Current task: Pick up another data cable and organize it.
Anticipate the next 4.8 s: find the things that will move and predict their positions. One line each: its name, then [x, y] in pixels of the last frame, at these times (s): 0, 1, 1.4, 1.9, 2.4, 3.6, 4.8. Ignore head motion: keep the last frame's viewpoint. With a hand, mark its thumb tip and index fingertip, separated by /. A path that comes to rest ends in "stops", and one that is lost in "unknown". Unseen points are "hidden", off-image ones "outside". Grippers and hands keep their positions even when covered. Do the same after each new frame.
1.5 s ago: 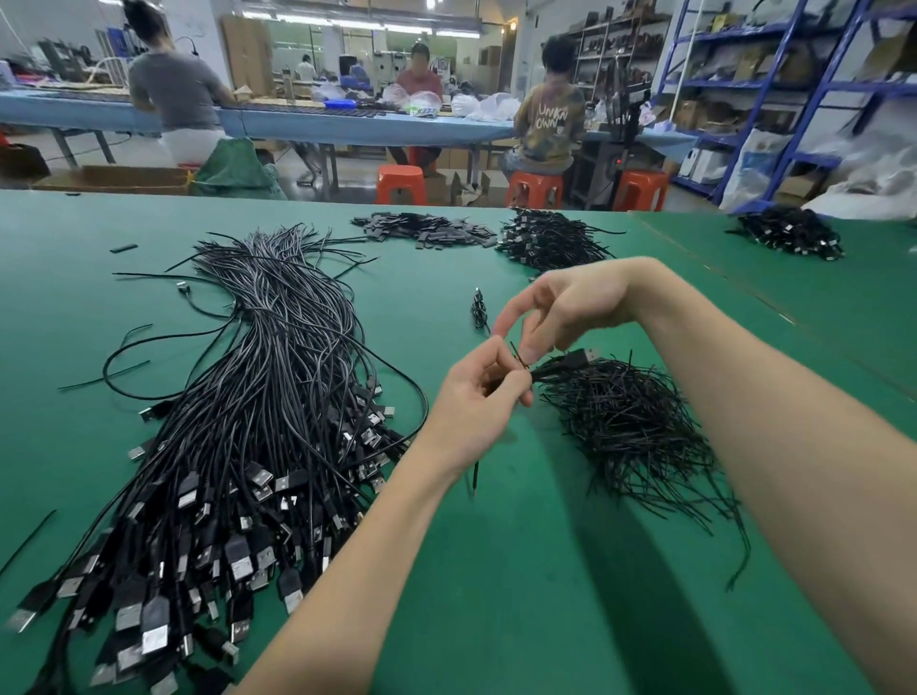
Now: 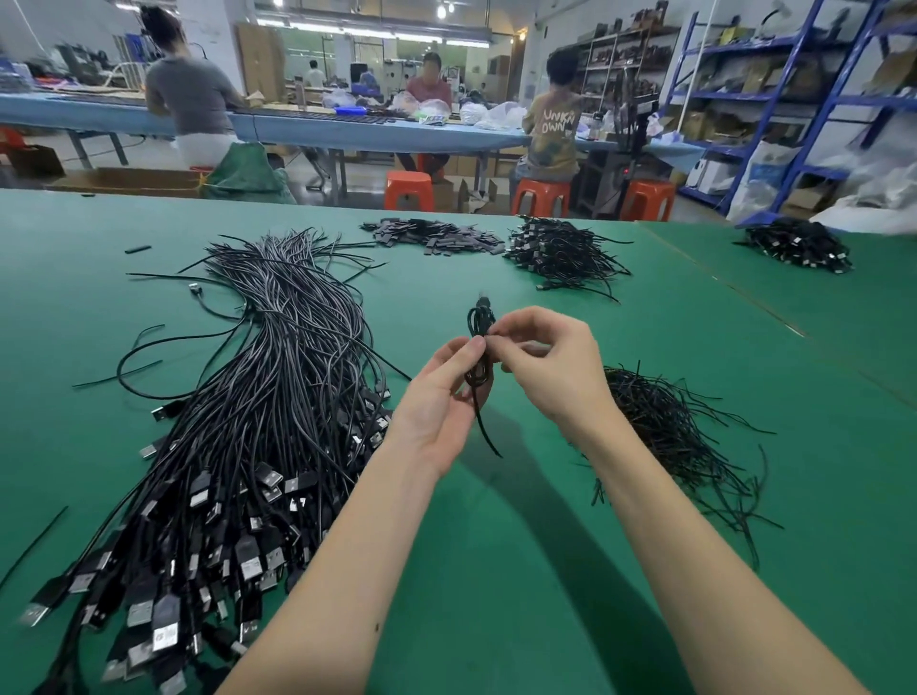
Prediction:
black USB data cable: [480, 344] [485, 338] [486, 347] [482, 351] [460, 335] [469, 338] [464, 342]
black twist tie: [483, 341] [494, 344] [501, 351] [492, 358] [478, 342] [484, 348] [480, 351]
right hand: [492, 343]/[492, 336] [497, 346]/[497, 350] [509, 349]/[500, 357] [493, 360]/[498, 364] [489, 363]/[495, 325] [492, 343]/[491, 358] [484, 365]/[484, 350]

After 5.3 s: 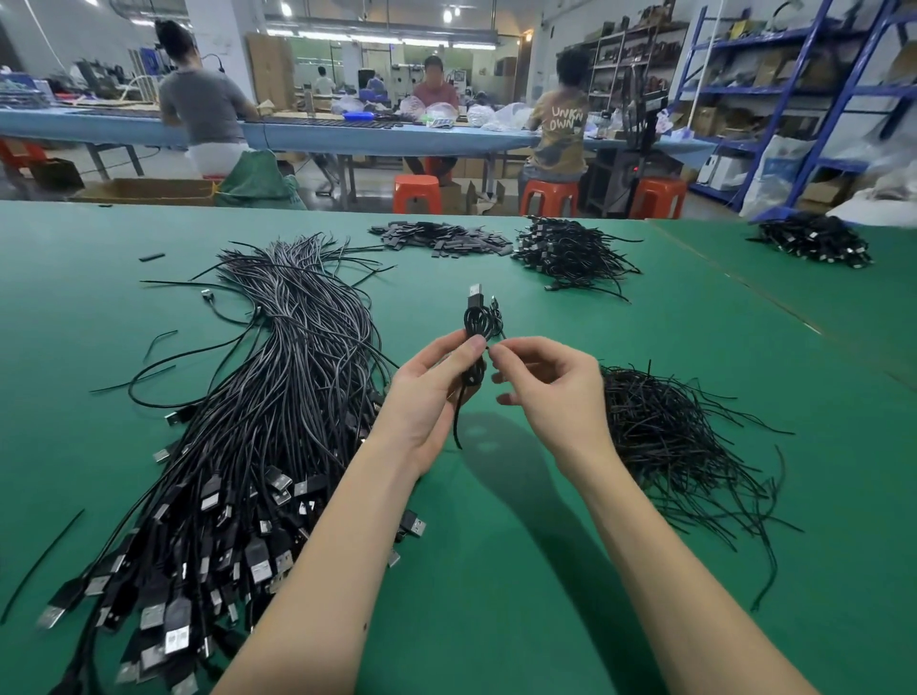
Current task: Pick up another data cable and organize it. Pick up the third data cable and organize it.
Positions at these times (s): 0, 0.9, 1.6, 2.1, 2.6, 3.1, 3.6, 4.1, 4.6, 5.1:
black USB data cable: [476, 341] [502, 320] stops
black USB data cable: hidden hidden [419, 429] [435, 391] [507, 346] [521, 336] [484, 373] [507, 387] [492, 366] [480, 353]
left hand: [484, 346]/[480, 334] [428, 325]/[454, 342] [371, 318]/[394, 333] [417, 333]/[439, 360] [517, 320]/[533, 368] [489, 277]/[511, 299] [437, 285]/[444, 315] [474, 303]/[513, 330] [495, 322]/[534, 349] [459, 299]/[508, 300]
right hand: [492, 349]/[493, 352] [469, 350]/[464, 347] [407, 448]/[406, 438] [453, 385]/[443, 397] [541, 304]/[501, 335] [472, 419]/[480, 426] [532, 381]/[515, 421] [529, 414]/[542, 444] [513, 319]/[508, 323] [527, 431]/[514, 422]

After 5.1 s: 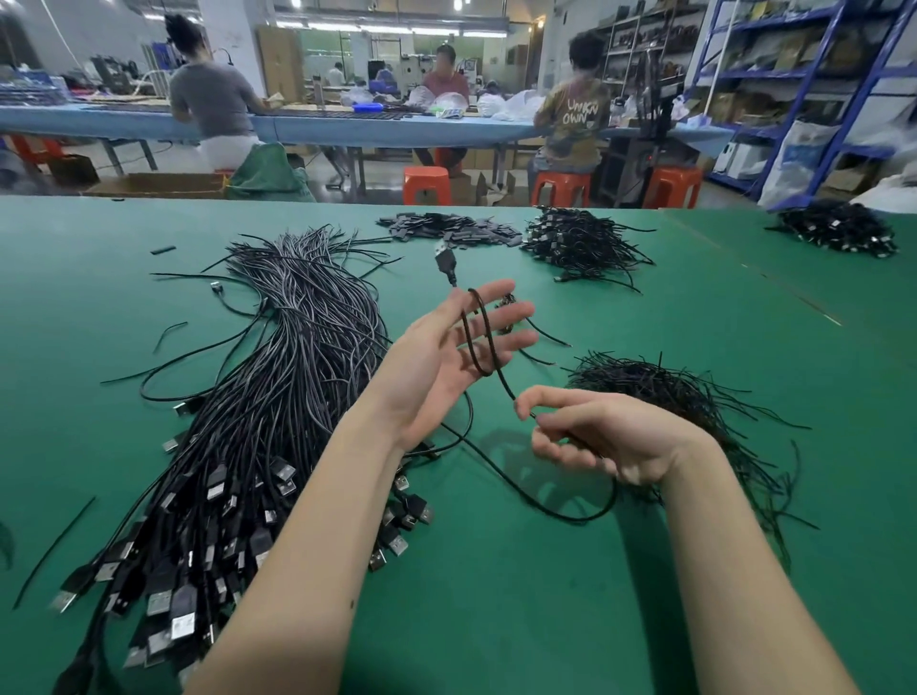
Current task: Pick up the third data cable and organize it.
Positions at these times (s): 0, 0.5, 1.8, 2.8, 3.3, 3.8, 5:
black USB data cable: [484, 344] [499, 351] [499, 371] [488, 356] [503, 354] [505, 339] [525, 350]
left hand: [462, 289]/[513, 289] [502, 326]/[528, 367] [500, 349]/[526, 386] [477, 318]/[516, 346] [485, 315]/[506, 340] [502, 341]/[515, 356] [511, 347]/[511, 360]
right hand: [532, 423]/[519, 414] [535, 328]/[523, 318] [540, 339]/[530, 323] [486, 355]/[523, 358] [521, 338]/[521, 334] [515, 328]/[505, 323] [545, 313]/[541, 333]

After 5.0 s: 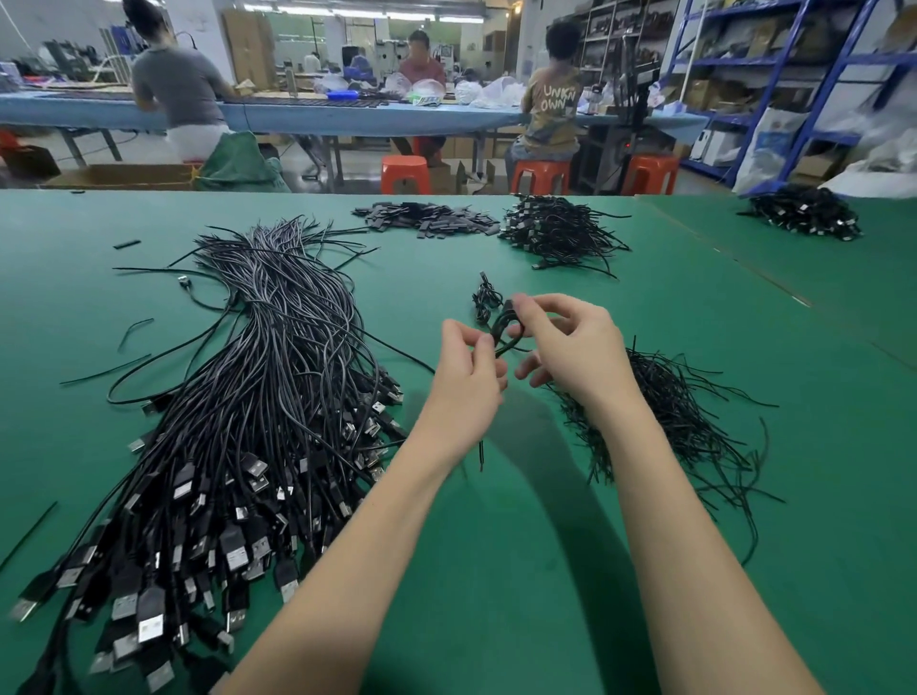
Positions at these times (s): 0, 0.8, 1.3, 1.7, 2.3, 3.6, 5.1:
black USB data cable: [499, 337] [474, 342] [481, 343] [468, 332] [472, 329] [461, 316] [491, 332]
black twist tie: hidden [561, 396] [504, 271] [484, 314] [456, 312] [437, 312] [479, 335]
left hand: [485, 335]/[485, 347] [463, 339]/[460, 347] [470, 347]/[466, 352] [461, 324]/[460, 329] [468, 321]/[468, 323] [449, 307]/[446, 320] [474, 316]/[466, 332]
right hand: [517, 300]/[515, 319] [564, 395]/[555, 392] [526, 280]/[529, 268] [499, 324]/[484, 308] [485, 319]/[477, 315] [476, 325]/[501, 304] [501, 356]/[486, 340]

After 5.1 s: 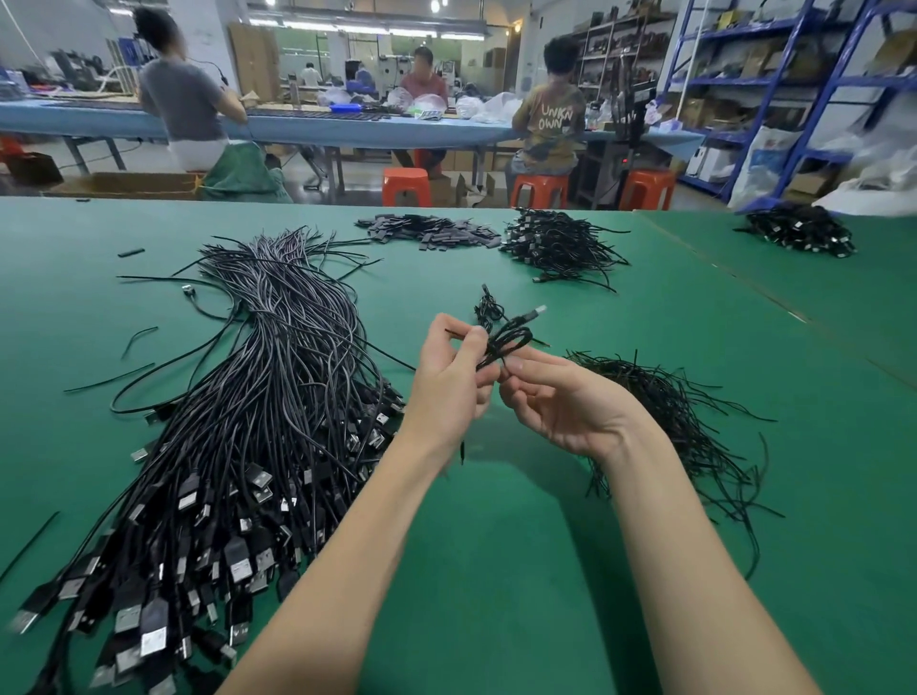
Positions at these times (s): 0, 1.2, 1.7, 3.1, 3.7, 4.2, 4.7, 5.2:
black USB data cable: [496, 345] [486, 369] [484, 375] [476, 343] [476, 353] [472, 350] [459, 348] [463, 342]
black twist tie: [484, 348] [477, 355] [485, 357] [486, 326] [481, 347] [478, 343] [477, 349] [473, 340]
left hand: [479, 329]/[471, 345] [495, 362]/[473, 368] [480, 361]/[486, 366] [473, 323]/[488, 325] [481, 349]/[494, 348] [479, 347]/[484, 341] [469, 347]/[467, 339] [467, 340]/[470, 331]
right hand: [505, 369]/[490, 352] [484, 345]/[498, 330] [495, 357]/[509, 346] [495, 334]/[494, 331] [492, 348]/[490, 346] [487, 346]/[489, 348] [491, 344]/[486, 337] [478, 341]/[482, 348]

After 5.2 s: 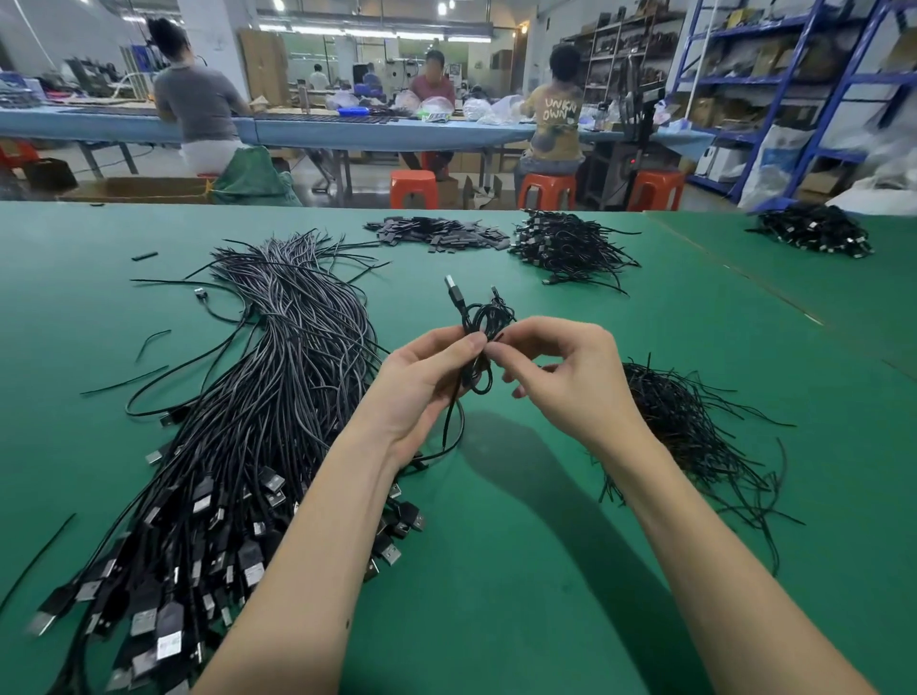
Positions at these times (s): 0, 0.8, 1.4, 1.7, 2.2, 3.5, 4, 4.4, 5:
black USB data cable: [476, 345] [481, 341] [475, 351] [473, 351] [465, 337] [466, 340] [468, 342] [483, 349] [477, 322]
left hand: [480, 344]/[483, 335] [486, 331]/[492, 328] [487, 334]/[494, 342] [483, 335]/[487, 339] [471, 325]/[478, 327] [472, 324]/[481, 326] [476, 334]/[479, 326] [477, 337]/[484, 324] [480, 314]/[470, 317]
right hand: [490, 345]/[495, 352] [502, 343]/[503, 338] [496, 365]/[504, 344] [493, 353]/[498, 354] [495, 356]/[495, 326] [499, 350]/[496, 326] [491, 349]/[495, 357] [490, 358]/[491, 363] [508, 378]/[486, 394]

